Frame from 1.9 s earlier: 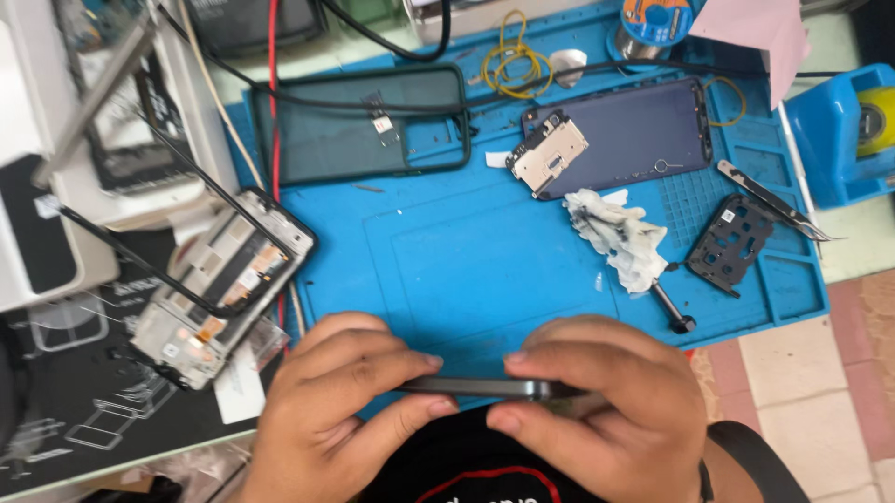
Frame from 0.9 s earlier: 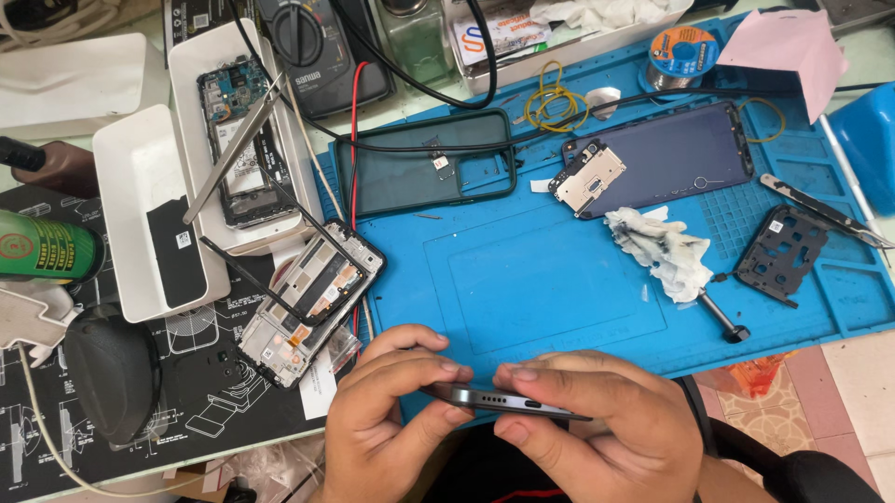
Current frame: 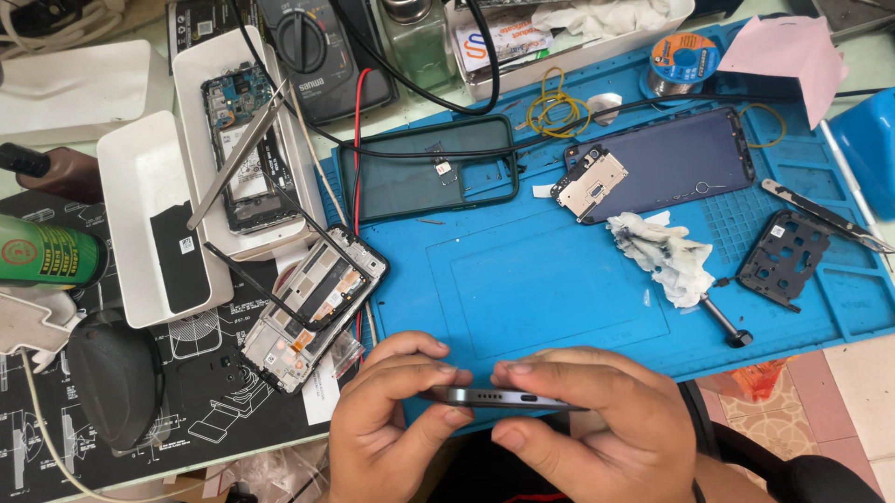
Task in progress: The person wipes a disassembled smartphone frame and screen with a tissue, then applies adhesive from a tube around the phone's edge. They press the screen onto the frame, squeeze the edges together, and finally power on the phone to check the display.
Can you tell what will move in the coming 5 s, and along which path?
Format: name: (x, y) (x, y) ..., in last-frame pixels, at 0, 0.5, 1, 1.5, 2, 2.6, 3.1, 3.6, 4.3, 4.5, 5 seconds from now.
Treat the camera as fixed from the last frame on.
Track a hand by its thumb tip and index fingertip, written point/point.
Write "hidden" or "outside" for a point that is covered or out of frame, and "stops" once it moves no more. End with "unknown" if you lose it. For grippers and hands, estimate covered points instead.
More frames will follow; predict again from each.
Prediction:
dark smartphone: (501, 398) (490, 389) (433, 365) (452, 393) (453, 383) (451, 390) (455, 388) (445, 342) (520, 413) (533, 410) (522, 393)
left hand: (467, 412)/(450, 375) (449, 403)/(437, 368) (399, 384)/(373, 344) (409, 384)/(409, 346) (381, 374)/(389, 339) (423, 396)/(416, 367) (430, 398)/(418, 369) (380, 377)/(361, 325) (460, 405)/(439, 361) (477, 406)/(463, 369) (475, 403)/(458, 367)
right hand: (504, 431)/(521, 372) (497, 414)/(514, 367) (468, 406)/(484, 361) (477, 440)/(493, 390) (490, 457)/(480, 360) (495, 390)/(489, 358) (499, 386)/(499, 357) (518, 387)/(511, 341) (529, 447)/(556, 399) (507, 432)/(531, 389) (504, 423)/(523, 372)

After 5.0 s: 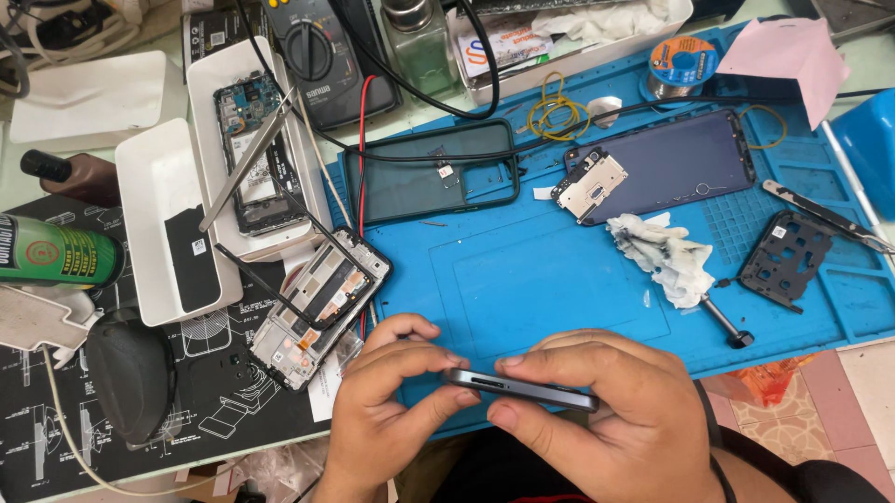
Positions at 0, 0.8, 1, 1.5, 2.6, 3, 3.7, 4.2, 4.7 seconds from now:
dark smartphone: (517, 388) (492, 337) (491, 334) (493, 395) (510, 401) (513, 408) (499, 393) (486, 409) (484, 410)
left hand: (473, 399)/(456, 363) (465, 369)/(445, 344) (465, 368)/(448, 344) (461, 407)/(444, 370) (467, 406)/(455, 377) (458, 407)/(456, 386) (463, 408)/(446, 376) (458, 420)/(443, 389) (458, 419)/(443, 389)
right hand: (498, 416)/(516, 366) (510, 347)/(518, 304) (512, 349)/(519, 307) (514, 436)/(511, 370) (558, 387)/(537, 371) (564, 394)/(545, 376) (573, 382)/(547, 358) (540, 453)/(541, 398) (531, 456)/(537, 402)

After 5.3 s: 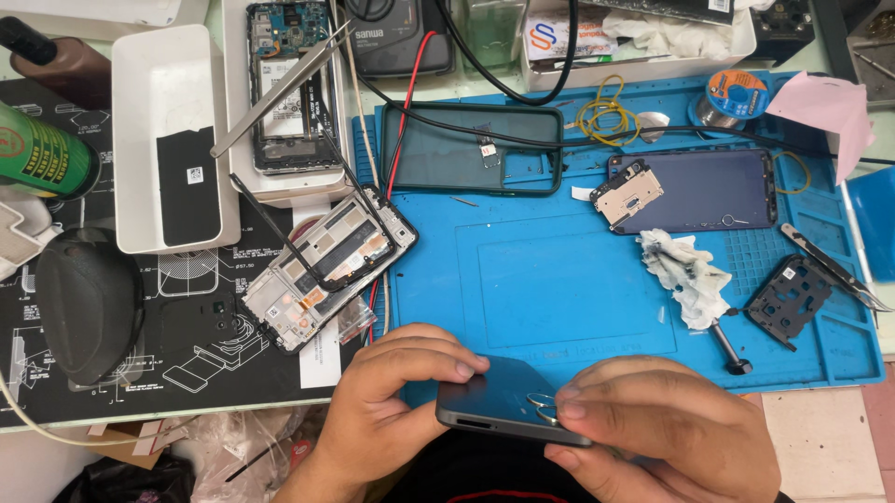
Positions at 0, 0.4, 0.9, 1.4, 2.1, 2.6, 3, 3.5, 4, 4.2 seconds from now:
dark smartphone: (509, 401) (510, 398) (515, 398) (517, 342) (513, 333) (522, 378) (525, 363) (517, 348) (484, 356) (489, 355)
left hand: (473, 409)/(465, 373) (472, 409)/(467, 371) (475, 408)/(467, 371) (484, 366)/(468, 334) (492, 348)/(477, 320) (499, 377)/(489, 351) (502, 372)/(490, 343) (495, 345)/(489, 328) (480, 398)/(470, 338) (497, 385)/(487, 336)
right hand: (551, 450)/(574, 406) (553, 445)/(579, 401) (554, 439)/(580, 392) (560, 360)/(580, 319) (571, 314)/(587, 269) (584, 322)/(589, 276) (590, 329)/(601, 281) (576, 303)/(587, 256) (543, 381)/(563, 337) (574, 406)/(577, 326)

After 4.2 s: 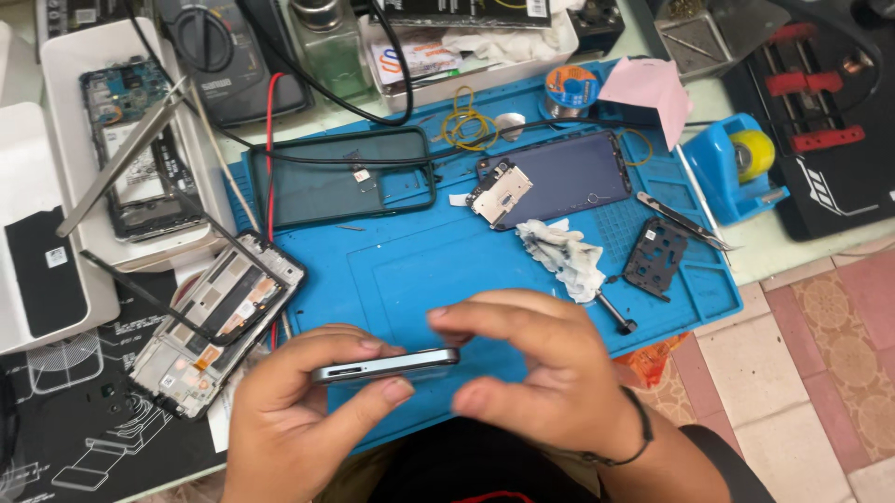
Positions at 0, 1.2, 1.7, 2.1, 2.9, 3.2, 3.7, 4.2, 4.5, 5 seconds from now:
dark smartphone: (386, 366) (443, 288) (454, 288) (435, 323) (435, 323) (435, 323) (435, 323) (422, 325) (426, 320) (421, 314)
yellow and silver glue tube: hidden outside outside (286, 452) (518, 466) (552, 437) (528, 322) (437, 346) (449, 345) (513, 390)
white glue tube cap: hidden outside outside (147, 458) outside outside hidden hidden hidden hidden
left hand: (399, 393)/(378, 349) outside outside (297, 474)/(264, 417) outside outside outside outside (224, 485)/(213, 442) (393, 333)/(376, 313)
right hand: (458, 394)/(447, 321) (467, 324)/(436, 235) (469, 322)/(448, 246) (398, 443)/(377, 392) (480, 495)/(459, 442) (547, 435)/(535, 401) (503, 293)/(522, 226) (444, 387)/(420, 286) (451, 370)/(435, 285) (480, 378)/(533, 284)

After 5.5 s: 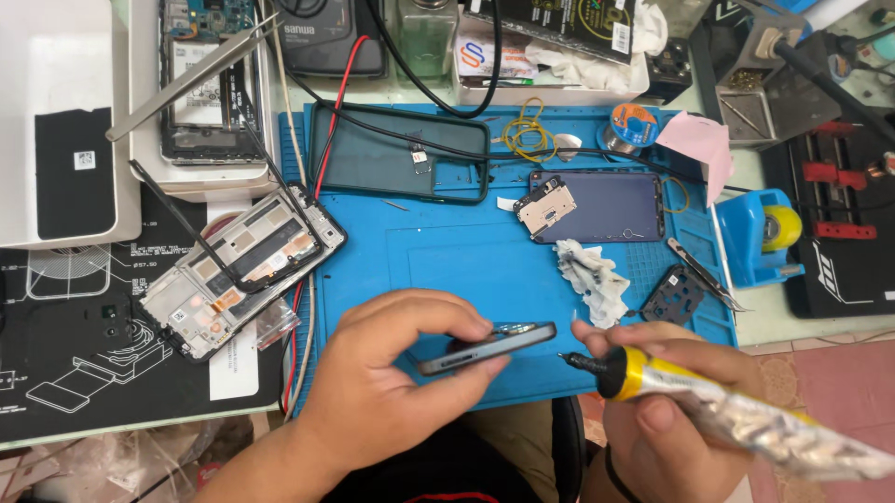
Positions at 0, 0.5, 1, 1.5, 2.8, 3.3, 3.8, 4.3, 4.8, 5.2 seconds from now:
dark smartphone: (487, 348) (496, 354) (502, 361) (497, 362) (497, 369) stops
yellow and silver glue tube: (741, 416) (686, 408) (673, 417) (694, 410) (671, 427) stops
left hand: (492, 367)/(476, 332) (517, 378)/(509, 332) (517, 395)/(511, 350) (514, 398)/(508, 349) (513, 405)/(508, 359) unknown
right hand: (670, 412)/(668, 355) (660, 405)/(657, 353) (654, 417)/(648, 362) (661, 412)/(645, 365) (646, 427)/(636, 370) (637, 424)/(630, 370) (642, 431)/(635, 373) (635, 429)/(635, 380) (640, 428)/(642, 377) (643, 427)/(639, 374)

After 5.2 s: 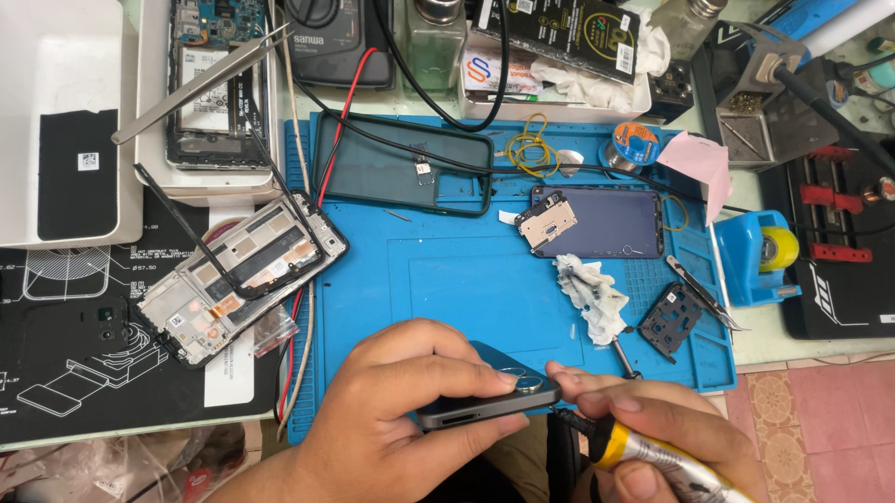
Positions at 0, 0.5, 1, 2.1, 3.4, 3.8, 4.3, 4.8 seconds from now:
yellow and silver glue tube: (666, 461) (667, 462) (664, 466) (641, 478) (648, 479) (665, 473) (661, 475) (684, 473)
right hand: (638, 456)/(634, 402) (641, 460)/(638, 403) (639, 458)/(634, 405) (601, 468)/(600, 411) (604, 477)/(605, 420) (628, 461)/(630, 406) (627, 461)/(629, 414) (643, 461)/(639, 411)

